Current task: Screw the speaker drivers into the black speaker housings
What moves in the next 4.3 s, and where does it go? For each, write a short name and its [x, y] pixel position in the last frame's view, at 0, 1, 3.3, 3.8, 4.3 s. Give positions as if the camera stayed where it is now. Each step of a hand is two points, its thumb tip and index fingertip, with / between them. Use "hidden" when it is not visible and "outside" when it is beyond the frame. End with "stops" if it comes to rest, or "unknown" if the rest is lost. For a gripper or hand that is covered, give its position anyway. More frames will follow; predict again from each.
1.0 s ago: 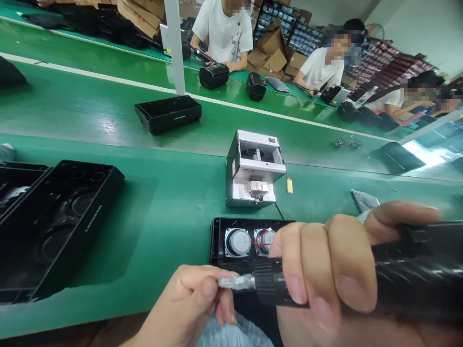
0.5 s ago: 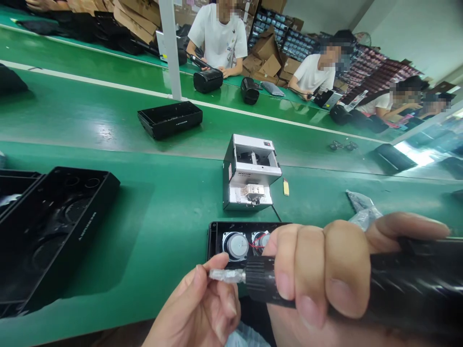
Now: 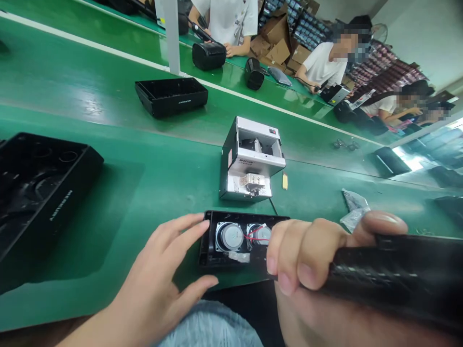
black electric screwdriver: [362, 270] [295, 249] [433, 196] [295, 184] [296, 180]
black speaker housing with two silver drivers: [245, 240] [239, 238] hidden [104, 49] [146, 83]
left hand: [207, 268]/[208, 226] [221, 265]/[214, 211] unknown
right hand: outside/[371, 223] [369, 279]/[284, 217] outside/[402, 158] [305, 173]/[283, 166] [304, 179]/[279, 169]

